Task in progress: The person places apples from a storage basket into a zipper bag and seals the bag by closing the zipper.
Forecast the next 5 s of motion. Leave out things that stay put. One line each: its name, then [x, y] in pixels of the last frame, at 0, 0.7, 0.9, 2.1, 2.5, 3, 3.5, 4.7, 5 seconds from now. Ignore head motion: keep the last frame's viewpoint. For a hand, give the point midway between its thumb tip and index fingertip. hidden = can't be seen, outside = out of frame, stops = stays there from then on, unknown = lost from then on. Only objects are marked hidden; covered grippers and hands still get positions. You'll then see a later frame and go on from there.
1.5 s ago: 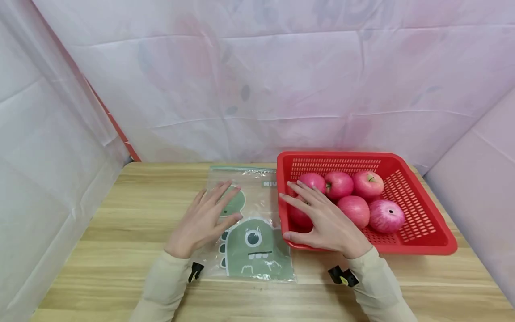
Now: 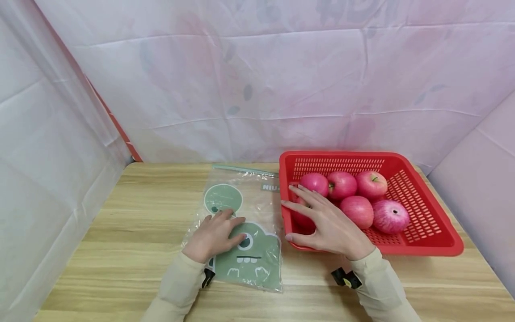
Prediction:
clear zipper bag with green dinosaur print: [241, 226] [233, 226] [229, 226] [219, 228] [215, 225] [215, 226] [210, 227] [201, 228] [194, 225]
left hand: [252, 232] [248, 240] [242, 239] [255, 244] [247, 253] [253, 247] [247, 248] [256, 245] [250, 252]

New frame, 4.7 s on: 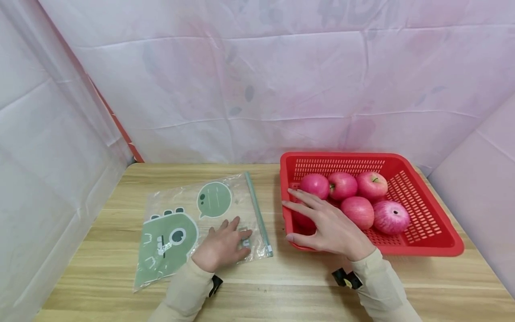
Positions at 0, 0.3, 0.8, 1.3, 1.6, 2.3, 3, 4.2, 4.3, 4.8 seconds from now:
clear zipper bag with green dinosaur print: [202, 227] [195, 224] [194, 225] [192, 225] [189, 223] [196, 205] [208, 206] [212, 214] [213, 215] [220, 211]
left hand: [257, 244] [250, 252] [263, 243] [251, 232] [242, 217] [238, 211] [245, 218] [228, 193] [226, 194] [209, 189]
right hand: [293, 222] [293, 222] [294, 223] [294, 224] [294, 225] [294, 225] [282, 213] [275, 217] [276, 217] [282, 220]

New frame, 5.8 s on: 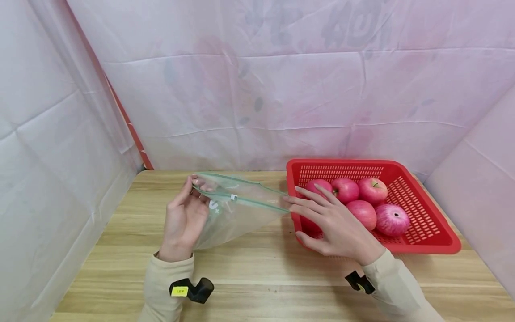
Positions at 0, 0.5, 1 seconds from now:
clear zipper bag with green dinosaur print: [233, 210] [233, 207] [244, 206]
left hand: [196, 178] [205, 181] [228, 188]

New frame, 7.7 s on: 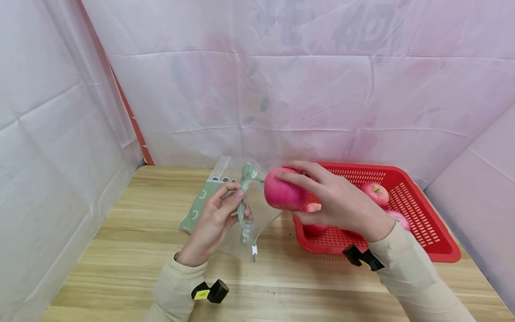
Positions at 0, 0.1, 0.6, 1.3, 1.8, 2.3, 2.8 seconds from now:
clear zipper bag with green dinosaur print: [235, 204] [235, 204] [234, 203] [230, 201] [216, 217] [244, 212] [245, 212]
red apple: [285, 189] [283, 191] [278, 199] [273, 203] [228, 230] [224, 229] [226, 223]
left hand: [250, 195] [251, 195] [247, 192] [245, 192] [236, 188] [231, 187] [228, 189]
right hand: [296, 195] [294, 197] [288, 207] [284, 212] [295, 206] [303, 199] [312, 194]

